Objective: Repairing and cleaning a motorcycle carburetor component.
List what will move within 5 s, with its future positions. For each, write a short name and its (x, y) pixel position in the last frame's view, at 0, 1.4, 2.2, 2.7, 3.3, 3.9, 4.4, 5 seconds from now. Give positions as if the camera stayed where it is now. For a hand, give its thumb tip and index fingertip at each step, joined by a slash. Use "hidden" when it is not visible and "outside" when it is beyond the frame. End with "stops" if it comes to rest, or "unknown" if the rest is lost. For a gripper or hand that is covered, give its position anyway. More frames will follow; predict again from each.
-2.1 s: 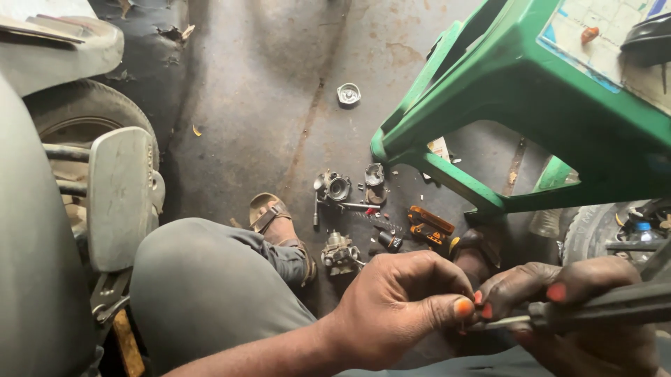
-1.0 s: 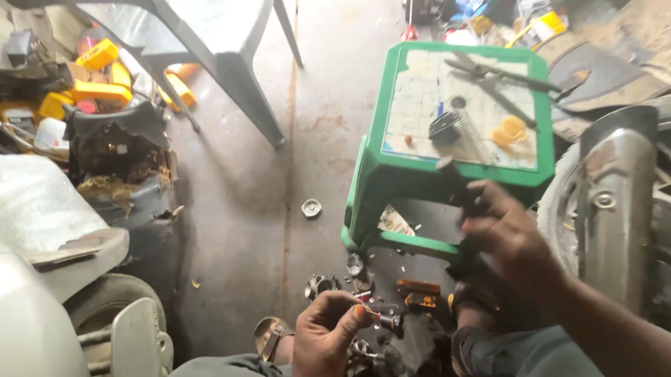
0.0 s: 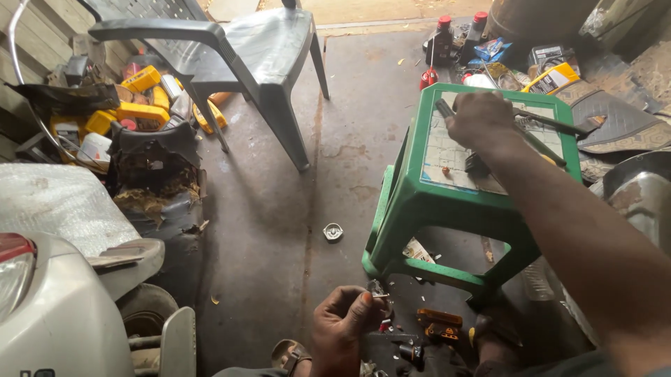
thin brass jet needle: (380, 296) (398, 296) (423, 313) (406, 303) (396, 306) (392, 310) (399, 317) (408, 325)
small orange-brown needle retainer: (446, 171) (414, 311) (434, 311) (438, 233) (441, 165) stops
left hand: (366, 295)/(372, 298) (383, 304)/(395, 295) (410, 322)/(418, 310) (396, 311)/(404, 301) (386, 317)/(395, 306) (383, 322)/(391, 309) (383, 320)/(386, 299) (396, 329)/(396, 303)
right hand: (446, 124)/(459, 114) (439, 326)/(423, 307) (457, 321)/(439, 306) (460, 249)/(452, 238) (444, 169)/(441, 160) (448, 175)/(449, 162) (457, 194)/(459, 175) (425, 337)/(416, 315)

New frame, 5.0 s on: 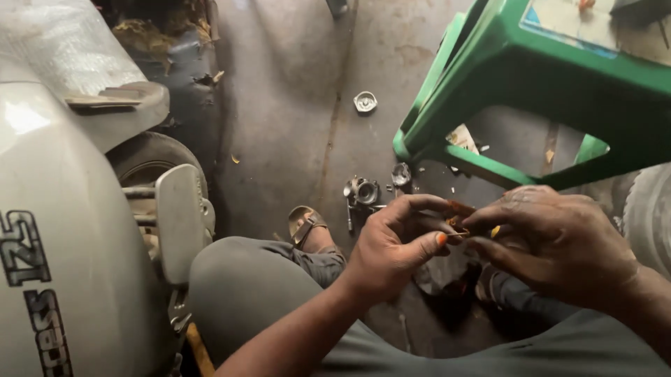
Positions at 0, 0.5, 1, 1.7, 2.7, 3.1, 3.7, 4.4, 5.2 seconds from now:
thin brass jet needle: (457, 234) (528, 201) (539, 197) (553, 206) (571, 199) (579, 196) (597, 200) (577, 186) (499, 234)
black carburetor diaphragm slide with orange ring: (427, 238) (427, 238) (427, 238) (427, 238) (427, 238) (427, 238) (427, 233) (441, 217) (471, 242)
left hand: (442, 237)/(447, 207) (369, 160)/(368, 149) (374, 221)/(369, 208) (364, 218)/(355, 197) (359, 175)/(348, 152) (360, 173)/(354, 159) (423, 237)/(429, 222) (446, 221)/(452, 204) (466, 242)/(476, 207)
right hand: (475, 250)/(470, 224) (568, 213)/(552, 188) (570, 217)/(574, 192) (588, 223)/(584, 194) unknown

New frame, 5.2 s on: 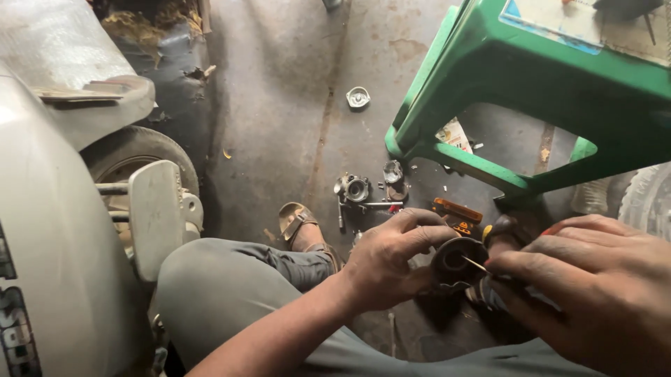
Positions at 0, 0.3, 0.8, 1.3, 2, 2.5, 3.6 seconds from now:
right hand: (495, 290)/(498, 260) (487, 295)/(478, 261) (482, 298)/(466, 263) (488, 305)/(462, 268) (487, 305)/(458, 253) (499, 302)/(461, 261) (482, 278)/(473, 251)

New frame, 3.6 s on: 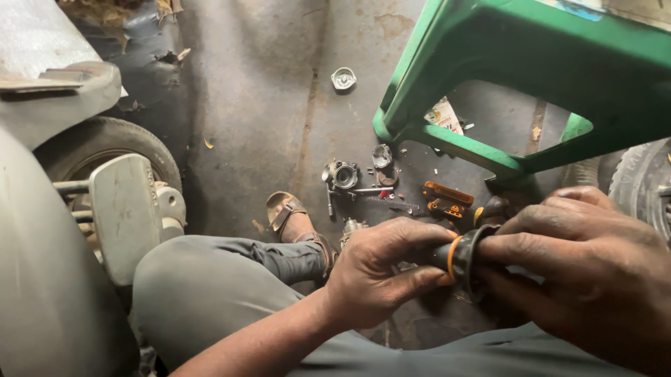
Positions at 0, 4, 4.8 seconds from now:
black carburetor diaphragm slide with orange ring: (463, 261) (390, 251) (461, 249)
left hand: (445, 280)/(452, 241) (382, 284)/(373, 234) (425, 276)/(438, 242)

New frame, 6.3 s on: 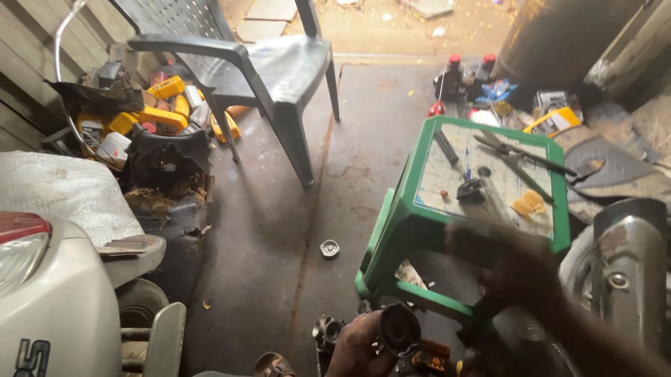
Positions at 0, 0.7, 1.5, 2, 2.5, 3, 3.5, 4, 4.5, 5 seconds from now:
dark-handled screwdriver: (448, 151) (440, 120) (370, 232) (312, 326) (315, 330) (318, 329) (330, 342) (334, 345) (340, 346) (354, 354)
black carburetor diaphragm slide with orange ring: (398, 328) (375, 313) (354, 298) (244, 281) (247, 281) (246, 291) (270, 301) (271, 305) (283, 298) (312, 298)
removable metal screwdriver shaft: (459, 172) hidden hidden (392, 341) (390, 343) (400, 333) (380, 356) (376, 357) stops
left hand: (404, 340)/(404, 318) (369, 323)/(378, 295) (332, 343)/(328, 330) (280, 283)/(286, 276) (279, 282)/(283, 278) (277, 286)/(280, 279) (298, 296)/(293, 285) (301, 298)/(295, 288) (311, 295)/(312, 288) (331, 304)/(338, 302)
right hand: (451, 263)/(452, 230) (434, 137)/(441, 119) unknown

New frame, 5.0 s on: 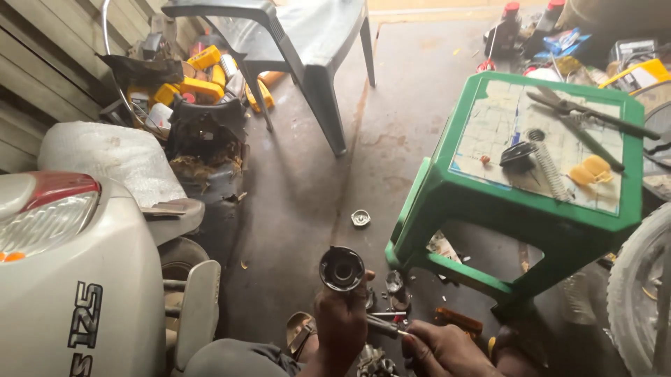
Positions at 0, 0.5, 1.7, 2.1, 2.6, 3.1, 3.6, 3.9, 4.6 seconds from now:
dark-handled screwdriver: (384, 327) (393, 337) (462, 165) (453, 290) outside (493, 350) (438, 335) (420, 343) (401, 330)
black carburetor diaphragm slide with orange ring: (342, 269) (358, 285) (370, 294) (399, 334) (395, 349) (395, 350) (379, 327) (369, 321) (375, 314)
removable metal screwdriver shaft: (404, 333) hidden hidden hidden hidden hidden (422, 339) hidden hidden
left hand: (362, 276)/(368, 275) (377, 295)/(380, 284) (374, 300)/(377, 283) (402, 333)/(403, 318) (397, 351)/(397, 333) (393, 353)/(391, 332) (367, 340)/(369, 312) (359, 330)/(360, 301) (368, 327)/(369, 296)
right hand: (405, 339)/(411, 352) (412, 353)/(403, 330) (469, 175)/(468, 167) (443, 303)/(436, 285) (483, 360)/outside (472, 361)/(457, 348) (421, 353)/(415, 326) (407, 353)/(401, 322) (395, 342)/(386, 315)

